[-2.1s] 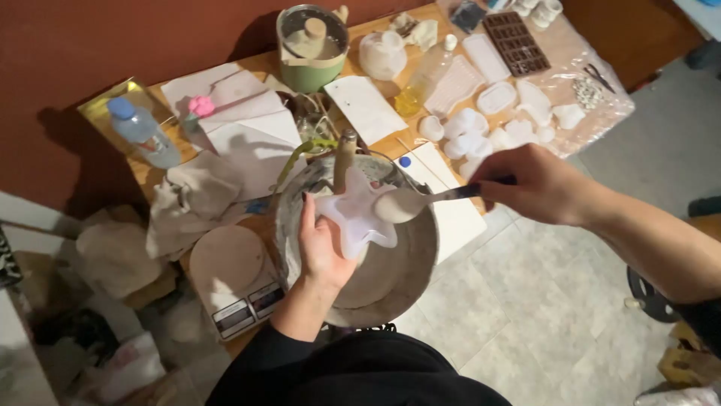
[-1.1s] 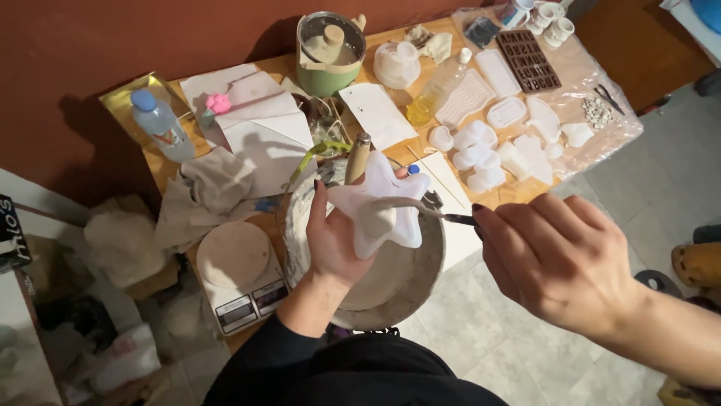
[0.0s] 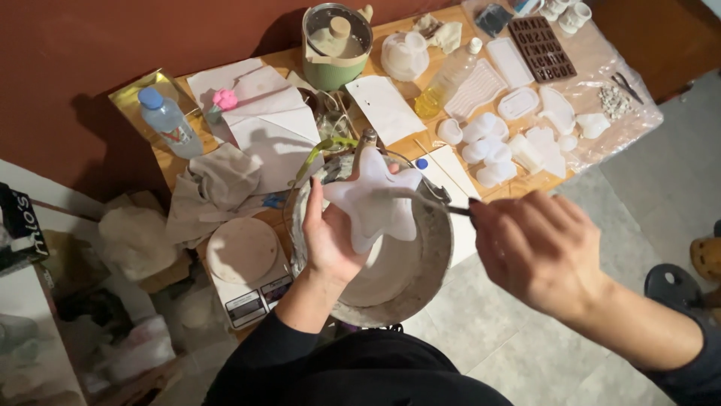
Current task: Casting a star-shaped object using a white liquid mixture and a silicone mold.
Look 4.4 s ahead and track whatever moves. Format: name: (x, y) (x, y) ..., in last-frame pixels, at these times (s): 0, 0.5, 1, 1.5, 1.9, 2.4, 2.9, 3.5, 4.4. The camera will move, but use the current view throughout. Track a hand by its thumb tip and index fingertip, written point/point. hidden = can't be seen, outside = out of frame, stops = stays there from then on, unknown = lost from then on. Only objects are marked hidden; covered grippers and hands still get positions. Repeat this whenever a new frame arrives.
star-shaped silicone mold: (373, 200) (313, 206) (293, 219) (284, 215) (281, 205) (381, 207) (385, 208) (384, 208) (349, 222)
blue-handled spoon: (439, 205) (428, 213) (387, 238) (352, 246) (415, 227) (440, 204) (446, 222) (436, 221) (441, 230)
left hand: (310, 177)/(374, 157) (254, 191)/(313, 166) (228, 208)/(287, 180) (218, 206)/(278, 176) (217, 199)/(270, 167) (326, 184)/(379, 172) (331, 180)/(392, 168) (331, 183)/(389, 173) (298, 206)/(351, 191)
right hand: (482, 224)/(476, 209) (459, 216)/(452, 209) (400, 242)/(403, 240) (373, 246)/(372, 247) (446, 230)/(439, 227) (467, 222)/(461, 209) (484, 232)/(484, 224) (471, 235)/(468, 226) (444, 233)/(445, 227)

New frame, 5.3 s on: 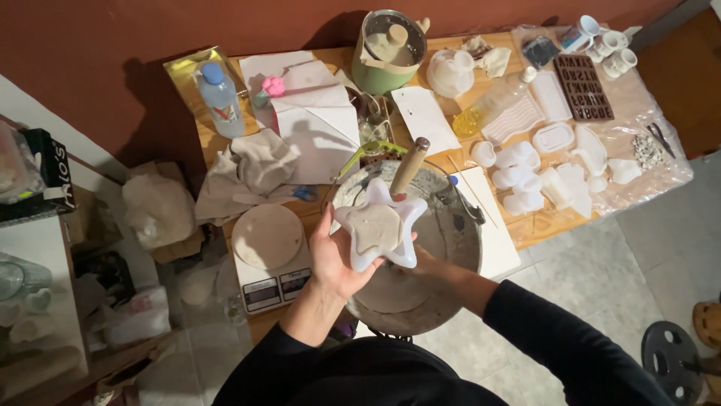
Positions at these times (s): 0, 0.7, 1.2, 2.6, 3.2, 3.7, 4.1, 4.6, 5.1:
star-shaped silicone mold: (380, 224) (327, 185) (405, 219) stops
blue-handled spoon: hidden (445, 253) (496, 216) (496, 227) (496, 230) (501, 229) (498, 220) (489, 223) (551, 212)
left hand: (327, 197)/(387, 190) (267, 172)/(317, 149) (359, 190)/(414, 185) (360, 185)/(407, 188) (365, 183)/(422, 181) (365, 182)/(422, 179) (367, 180)/(423, 180) (356, 184)/(402, 186) (363, 180)/(422, 170)
right hand: (387, 260)/(385, 253) (476, 262)/(467, 259) (537, 223)/(530, 212) (540, 248)/(532, 228) (544, 249)/(535, 233) (544, 241)/(541, 229) (549, 235)/(548, 219) (531, 243)/(513, 232) (581, 236)/(565, 228)

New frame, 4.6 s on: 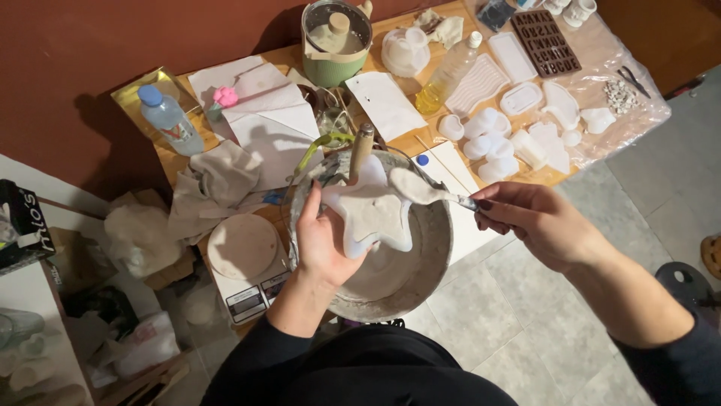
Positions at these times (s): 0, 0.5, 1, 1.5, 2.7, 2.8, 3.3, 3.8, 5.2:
star-shaped silicone mold: (371, 209) (368, 208) (369, 207) (355, 204) (290, 197) (292, 198) (357, 213) (362, 218) (350, 219)
blue-handled spoon: (451, 197) (507, 176) (454, 241) (404, 243) (393, 238) (416, 234) (455, 195) (422, 219) (427, 234)
left hand: (313, 183)/(358, 176) (314, 179)/(370, 158) (307, 174)/(372, 156) (299, 182)/(359, 170) (228, 187)/(283, 160) (229, 190)/(282, 166) (304, 195)/(351, 186) (305, 195)/(361, 187) (296, 199)/(348, 187)
right hand: (492, 209)/(475, 202) (540, 194)/(524, 189) (453, 244)/(452, 233) (412, 248)/(411, 241) (419, 239)/(411, 235) (444, 237)/(435, 231) (488, 197)/(483, 185) (456, 234)/(445, 220) (407, 237)/(408, 230)

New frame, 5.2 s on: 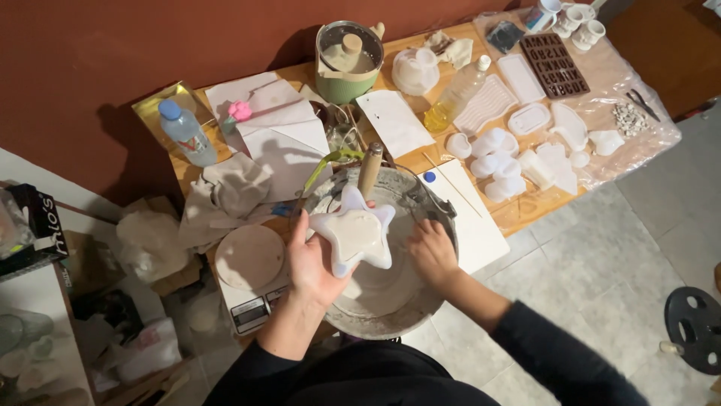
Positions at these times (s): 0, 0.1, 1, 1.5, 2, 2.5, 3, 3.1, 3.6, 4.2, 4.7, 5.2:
star-shaped silicone mold: (355, 232) (359, 232) (385, 236) (387, 241) (388, 242) (384, 244) (385, 243) (385, 243) (384, 243) stops
left hand: (302, 211)/(354, 201) (307, 210)/(362, 199) (332, 211)/(387, 199) (338, 211)/(391, 203) (342, 216)/(389, 204) (337, 217)/(389, 206) (337, 221)/(392, 210) (338, 218)/(389, 208) (338, 219)/(388, 208) (334, 221)/(384, 211) stops
right hand: (411, 252)/(411, 245) (407, 254)/(407, 235) (487, 228)/(451, 194) (489, 226)/(436, 207) (480, 236)/(440, 215) (476, 244)/(459, 212) (473, 247)/(462, 210) (473, 246)/(452, 214) (473, 246)/(453, 215) (464, 245)/(444, 217) (461, 243)/(431, 222) (457, 244)/(438, 220)

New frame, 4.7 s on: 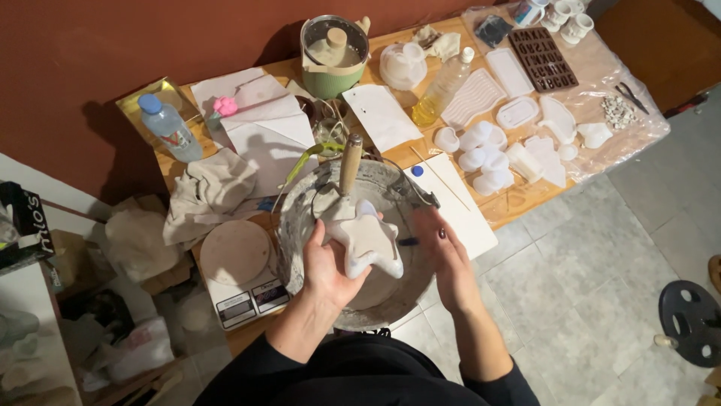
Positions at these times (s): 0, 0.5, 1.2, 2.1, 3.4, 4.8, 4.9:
star-shaped silicone mold: (366, 240) (366, 242) (361, 222) (367, 222) (373, 209) stops
left hand: (317, 219)/(368, 208) (319, 222)/(368, 211) (307, 206)/(363, 188) (311, 200)/(368, 181) (304, 188)/(369, 170) (304, 192)/(364, 164) (302, 193)/(362, 162)
right hand: (444, 236)/(416, 216) (440, 237)/(423, 214) (437, 281)/(417, 232) (387, 259)/(400, 243) (402, 245)/(410, 228) (391, 252)/(407, 229) (395, 246)/(406, 233)

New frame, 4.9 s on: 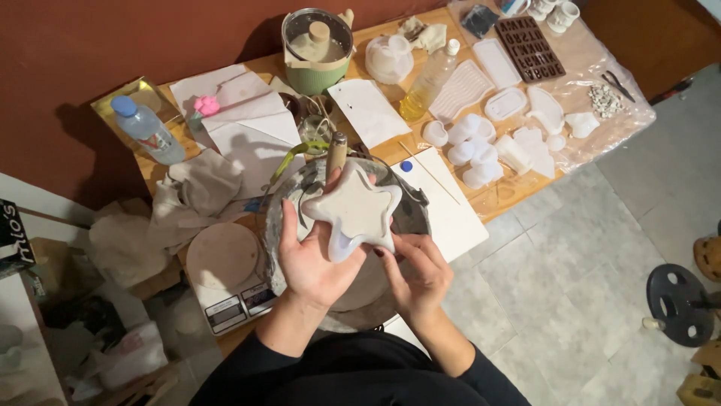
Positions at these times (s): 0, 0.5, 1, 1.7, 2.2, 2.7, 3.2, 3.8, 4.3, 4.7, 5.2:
star-shaped silicone mold: (355, 210) (356, 210) (365, 219) (351, 215) (307, 216) (285, 223) (290, 215) (333, 217) (347, 225) (352, 226) (357, 226)
blue-handled spoon: hidden hidden (377, 245) (377, 245) (377, 245) (315, 250) (337, 257) (423, 172) (377, 183) stops
left hand: (282, 198)/(343, 164) (275, 199)/(343, 168) (296, 192)/(365, 186) (292, 202)/(339, 175) (247, 208)/(297, 178) (220, 218)/(263, 182) (225, 210)/(274, 179) (320, 231)/(324, 186) (342, 253)/(340, 189) (347, 256)/(348, 189) (345, 263)/(349, 188)
right hand: (380, 249)/(390, 235) (391, 244)/(399, 231) (405, 228)/(399, 208) (377, 251)/(390, 236) (404, 241)/(402, 238) (360, 236)/(365, 235) (396, 219)/(392, 225) (486, 120)/(477, 125) (425, 118)/(426, 132) (412, 121)/(414, 136) (406, 139)/(404, 140)

